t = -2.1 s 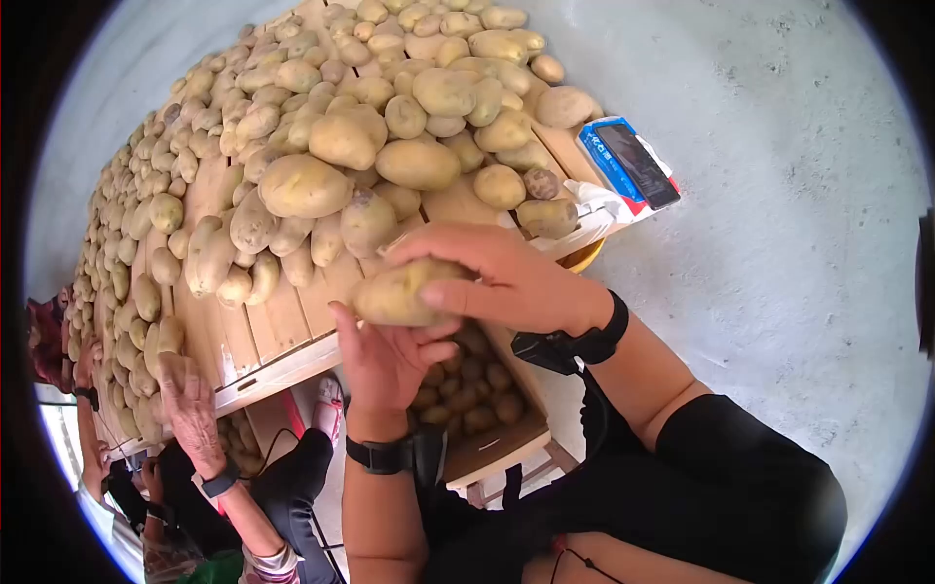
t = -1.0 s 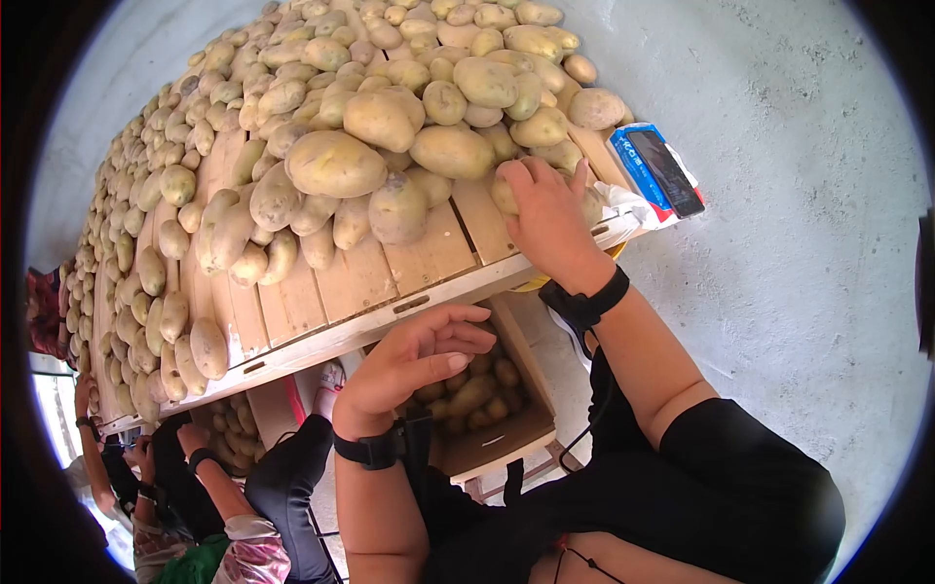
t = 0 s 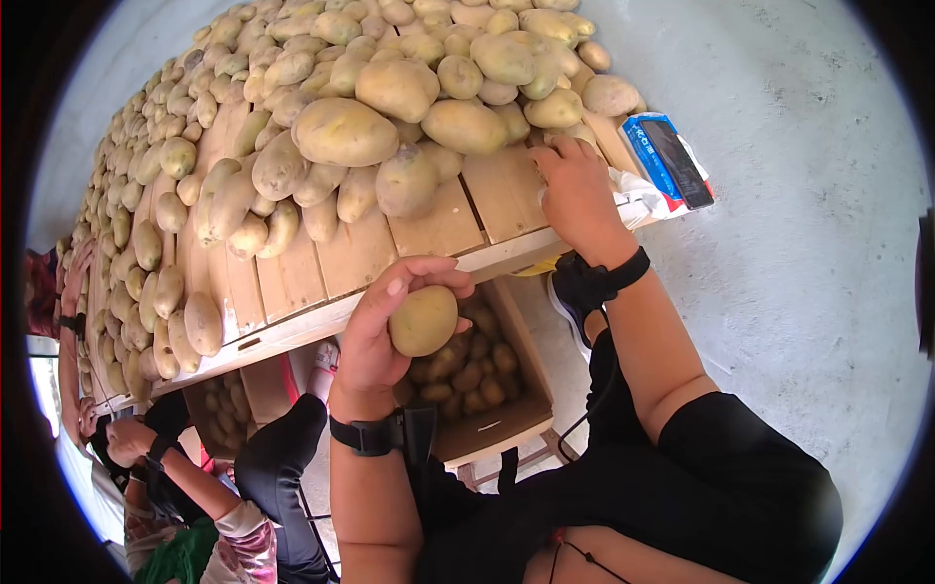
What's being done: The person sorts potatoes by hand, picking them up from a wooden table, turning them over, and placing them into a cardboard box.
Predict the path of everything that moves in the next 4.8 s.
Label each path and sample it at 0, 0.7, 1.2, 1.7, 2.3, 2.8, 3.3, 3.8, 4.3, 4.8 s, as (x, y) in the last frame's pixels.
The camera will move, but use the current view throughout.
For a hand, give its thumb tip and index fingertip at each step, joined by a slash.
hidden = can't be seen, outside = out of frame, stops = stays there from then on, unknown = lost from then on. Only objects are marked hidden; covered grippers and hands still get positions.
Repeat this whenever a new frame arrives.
small dark brown potato: (559, 180) (483, 206) (440, 289) (471, 356) hidden hidden hidden hidden hidden hidden
greenish-tan oblong potato: hidden hidden (562, 185) (560, 185) (485, 222) (457, 257) (447, 265) (442, 267) (438, 269) (436, 275)
left hand: (392, 274)/(447, 261) (416, 270)/(457, 235) (393, 268)/(449, 250) (430, 304)/(492, 313) (423, 285)/(483, 271) (431, 296)/(481, 295) (445, 297)/(482, 291) (447, 298)/(476, 286) (438, 303)/(464, 267) (435, 306)/(442, 246)
right hand: (552, 182)/(537, 158) (494, 196)/(489, 173) (568, 192)/(553, 162) (567, 191)/(553, 163) (483, 221)/(471, 190) (465, 263)/(431, 222) (459, 265)/(419, 232) (452, 264)/(415, 234) (458, 270)/(414, 237) (456, 288)/(410, 254)

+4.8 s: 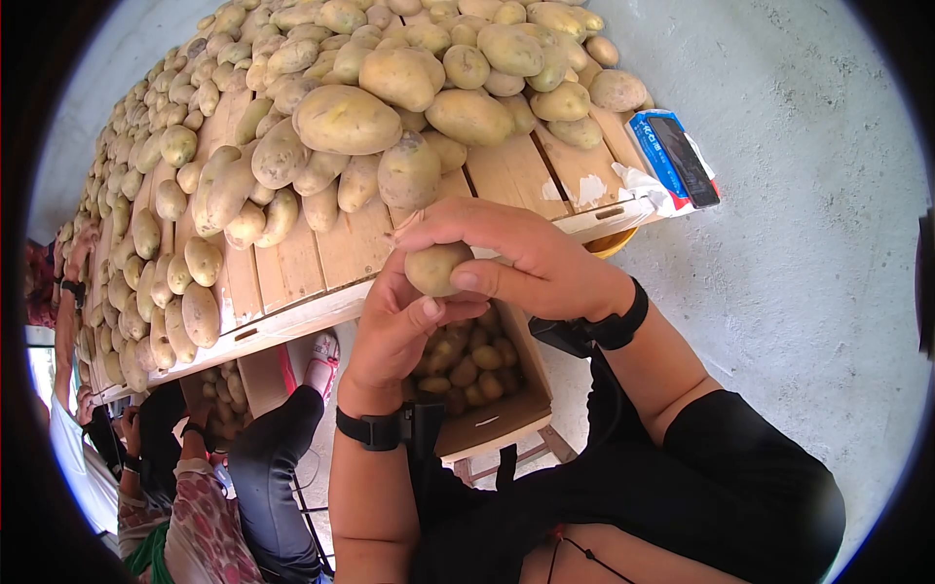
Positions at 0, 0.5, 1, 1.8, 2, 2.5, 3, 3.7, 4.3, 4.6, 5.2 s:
left hand: (435, 299)/(444, 238) (435, 299)/(434, 230) (436, 299)/(436, 238) (446, 291)/(445, 246) (449, 291)/(444, 246) (452, 299)/(446, 248) (452, 300)/(445, 251) (455, 294)/(447, 250) (457, 291)/(453, 254) (462, 288)/(454, 254) (464, 285)/(456, 251)
right hand: (458, 281)/(411, 245) (448, 297)/(405, 248) (442, 299)/(404, 251) (436, 286)/(405, 252) stops

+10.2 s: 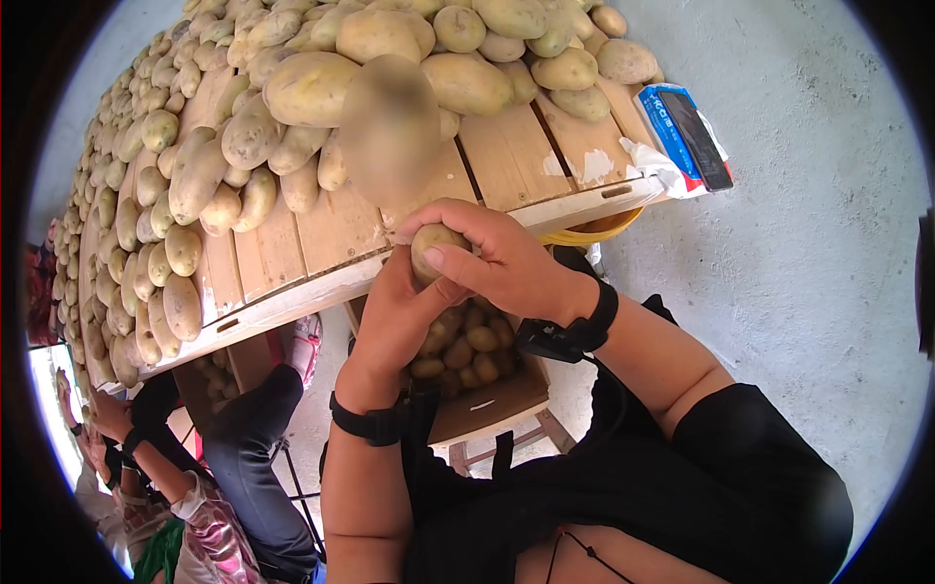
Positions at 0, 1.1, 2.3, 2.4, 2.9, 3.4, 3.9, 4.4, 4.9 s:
greyish blemished potato: hidden hidden (391, 141) (391, 141) (397, 161) (409, 175) (452, 235) (446, 245) (449, 245)
very large oval yellow potato: (317, 89) (317, 89) (317, 89) (317, 89) (317, 89) (316, 124) (335, 175) (327, 181) (324, 187)
large tan potato: (384, 38) (384, 38) (384, 38) (384, 38) (384, 38) (384, 38) (437, 123) (411, 179) (405, 184)
left hand: (463, 266)/(453, 244) (464, 268)/(470, 243) (325, 245)/(360, 199) (332, 219)/(331, 173) (378, 198)/(346, 155) (334, 191)/(327, 161) (369, 194)/(325, 174) (381, 212)/(290, 173) (395, 224)/(389, 185)
right hand: (432, 255)/(410, 234) (449, 212)/(409, 225) (442, 144)/(429, 109) (430, 141)/(422, 97) (418, 167)/(406, 118) (442, 187)/(422, 144) (461, 169)/(471, 163) (444, 154)/(450, 153) (426, 177)/(438, 163)

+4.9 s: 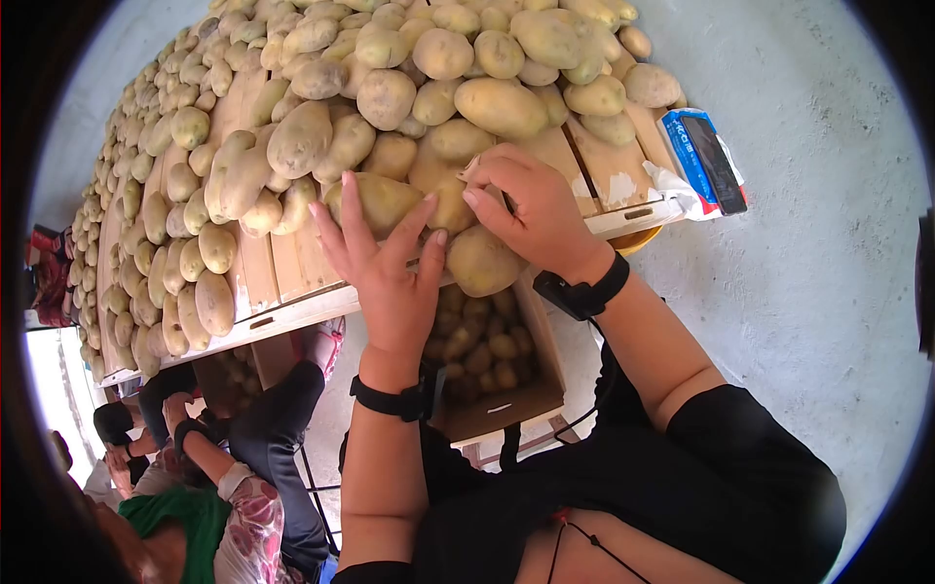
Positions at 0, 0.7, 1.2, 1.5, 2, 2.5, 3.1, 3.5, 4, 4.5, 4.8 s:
greyish blemished potato: (485, 260) (488, 262) (514, 246) (499, 354) (465, 381) hidden hidden hidden hidden hidden hidden
very large oval yellow potato: (375, 204) (376, 205) (386, 204) (380, 208) (379, 209) (375, 214) (412, 210) (468, 226) (455, 349) hidden hidden
large tan potato: (450, 204) (453, 199) (453, 199) (453, 199) (459, 219) (478, 304) hidden hidden hidden hidden hidden
left hand: (435, 239)/(432, 203) (435, 233)/(429, 200) (431, 227)/(424, 194) (432, 241)/(421, 202) (428, 247)/(390, 179) (382, 224)/(320, 191) (439, 247)/(363, 195) (467, 268)/(439, 216) (309, 226)/(308, 198) (334, 196)/(264, 164) (333, 181)/(283, 165)
right hand: (469, 199)/(479, 185) (497, 284)/(465, 239) (547, 216)/(468, 211) (515, 319)/(463, 306) (464, 240)/(442, 192) (475, 310)/(446, 293) (470, 195)/(442, 202) (500, 170)/(458, 179) (461, 351)/(432, 319) (439, 350)/(409, 330) (427, 326)/(407, 309)

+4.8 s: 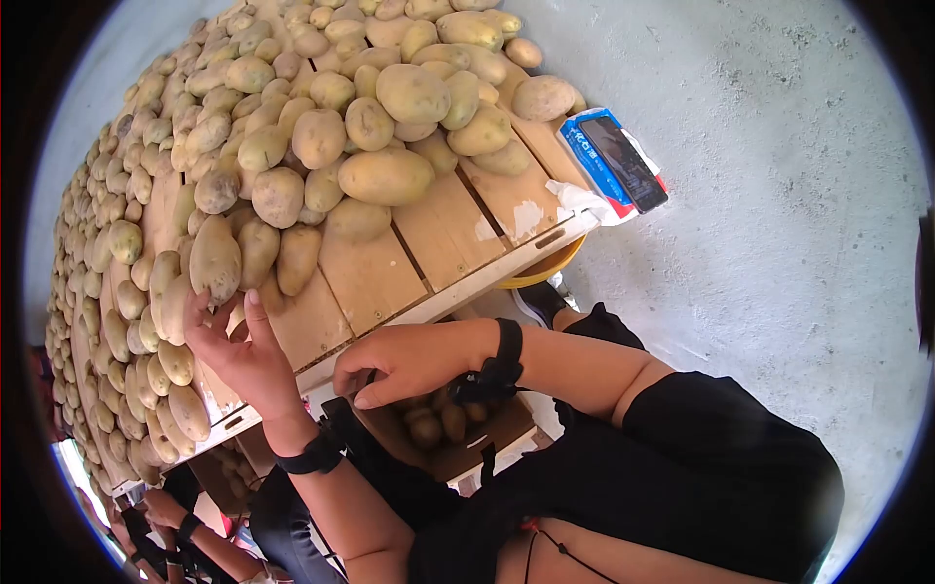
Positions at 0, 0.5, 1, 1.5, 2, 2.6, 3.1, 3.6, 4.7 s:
pale speckled oblong potato: (215, 260) (213, 280) (235, 304) (311, 334) (341, 373) (438, 441) hidden hidden hidden
pale smooth oval potato: (197, 363) (197, 363) (197, 363) (197, 363) (212, 374) (228, 371) (233, 369) (340, 426) hidden
yellowish oval potato: (177, 361) (177, 361) (177, 361) (177, 361) (177, 361) (177, 361) (177, 361) (177, 361) (206, 360)
left hand: (250, 294)/(204, 290) (243, 308)/(207, 307) (253, 324)/(209, 306) (327, 374)/(290, 316) (226, 368)/(196, 356) (250, 362)/(211, 353) (215, 381)/(216, 342) (250, 359)/(235, 342) (225, 353)/(184, 357)
right hand: (365, 406)/(346, 392) (352, 396)/(338, 382) (341, 383)/(328, 370) (324, 330)/(307, 298) (328, 346)/(306, 344) (402, 432)/(401, 418) (357, 408)/(339, 397) (356, 407)/(337, 393) (395, 424)/(384, 405)

